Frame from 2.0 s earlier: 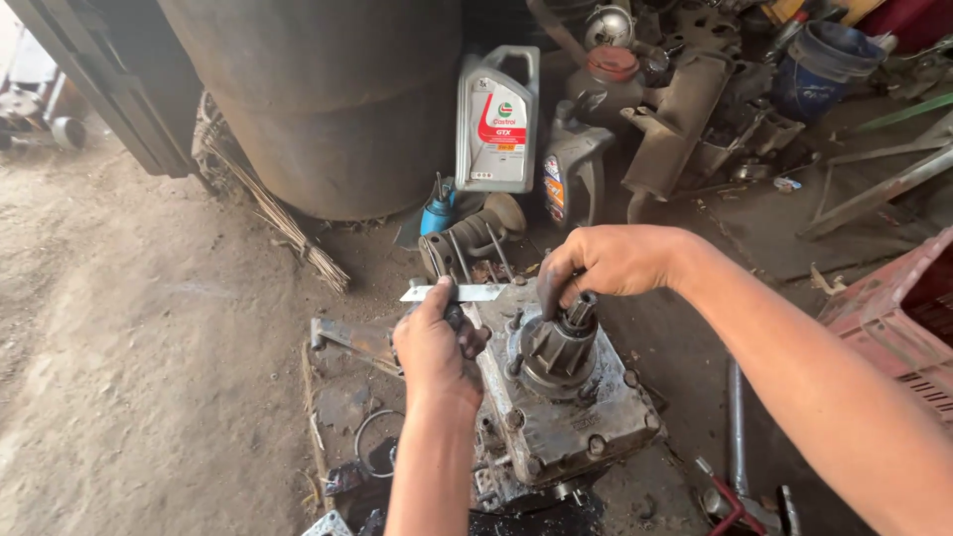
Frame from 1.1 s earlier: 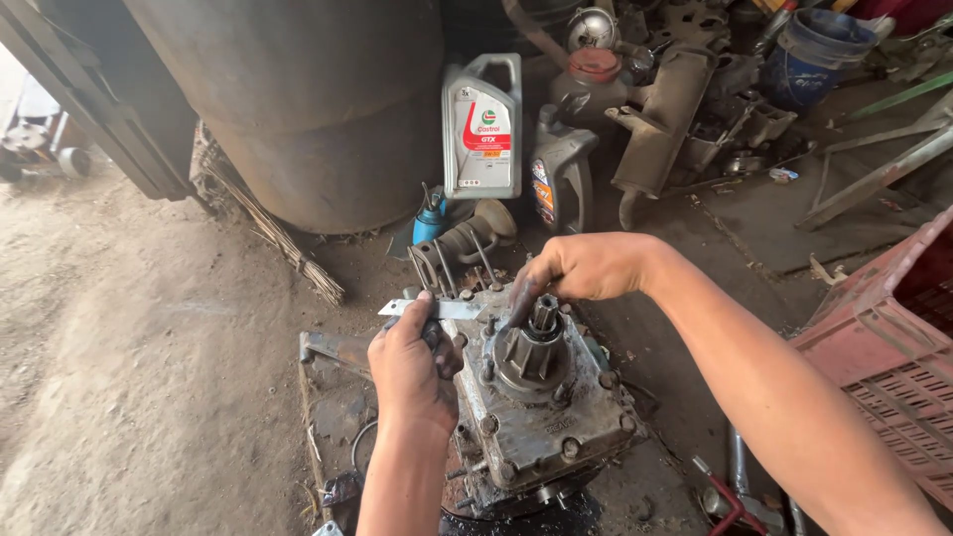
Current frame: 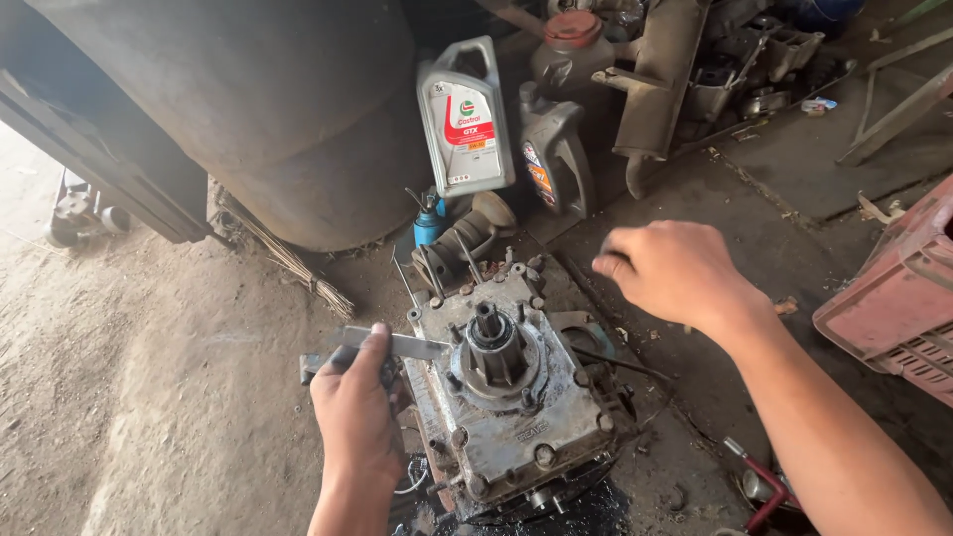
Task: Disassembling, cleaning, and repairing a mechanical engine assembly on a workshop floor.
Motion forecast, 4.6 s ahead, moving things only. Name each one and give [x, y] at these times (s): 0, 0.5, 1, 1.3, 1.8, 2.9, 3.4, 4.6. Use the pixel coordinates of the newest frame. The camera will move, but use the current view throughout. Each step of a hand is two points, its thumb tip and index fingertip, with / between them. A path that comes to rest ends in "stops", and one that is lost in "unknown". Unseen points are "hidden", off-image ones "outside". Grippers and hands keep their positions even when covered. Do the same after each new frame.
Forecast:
flat metal scraper blade: [396, 344] [551, 444] outside outside outside [438, 503] hidden [444, 517]
left hand: [379, 330]/[389, 346] [531, 514]/[536, 481] outside outside outside outside outside outside
right hand: [605, 267]/[612, 265] [561, 491]/[545, 454] outside outside outside [448, 523]/[464, 513] [450, 514]/[452, 490] [448, 535]/outside

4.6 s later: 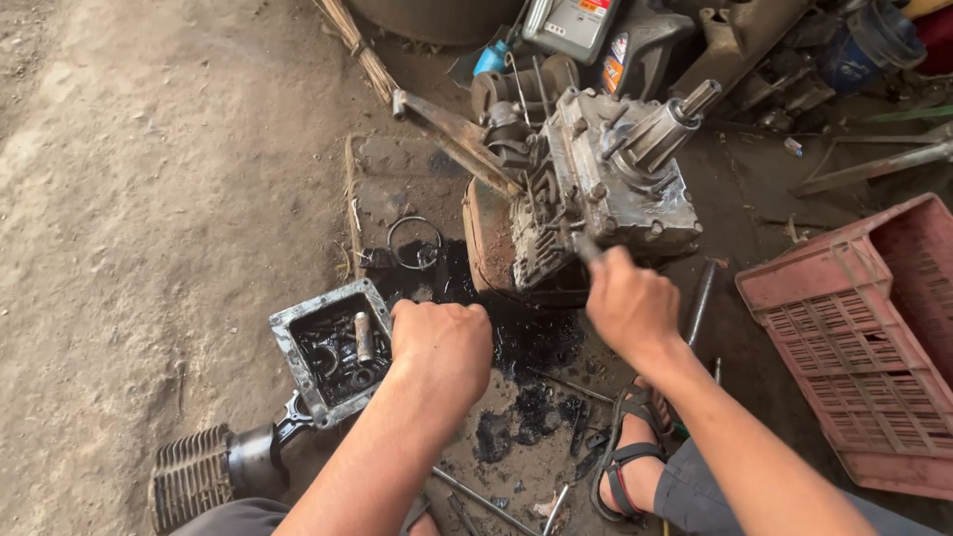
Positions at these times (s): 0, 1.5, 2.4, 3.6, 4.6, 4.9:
flat metal scraper blade: [590, 253] [614, 266] [649, 275] [621, 273] [617, 266] [604, 258]
left hand: [465, 359]/[453, 344] [471, 353]/[470, 338] [471, 348]/[475, 336] [483, 366]/[471, 347] [471, 363]/[468, 343] [471, 359]/[472, 345]
right hand: [594, 263]/[603, 278] [626, 277]/[626, 296] [653, 279]/[636, 295] [625, 281]/[616, 299] [628, 271]/[625, 281] [606, 264]/[609, 284]

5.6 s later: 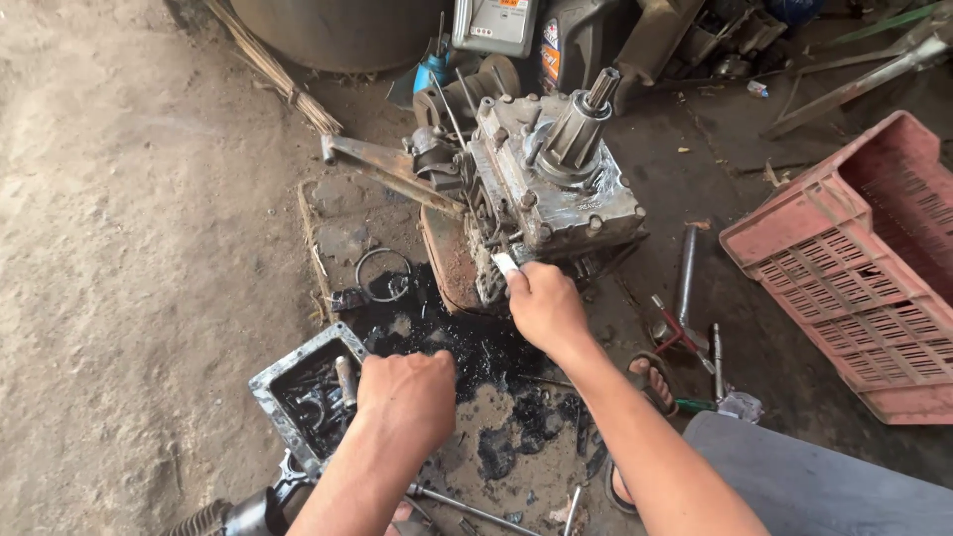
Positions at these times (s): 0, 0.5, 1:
flat metal scraper blade: [508, 268] [535, 265] [533, 261]
right hand: [518, 276]/[519, 298] [533, 278]/[544, 292] [535, 268]/[543, 288]

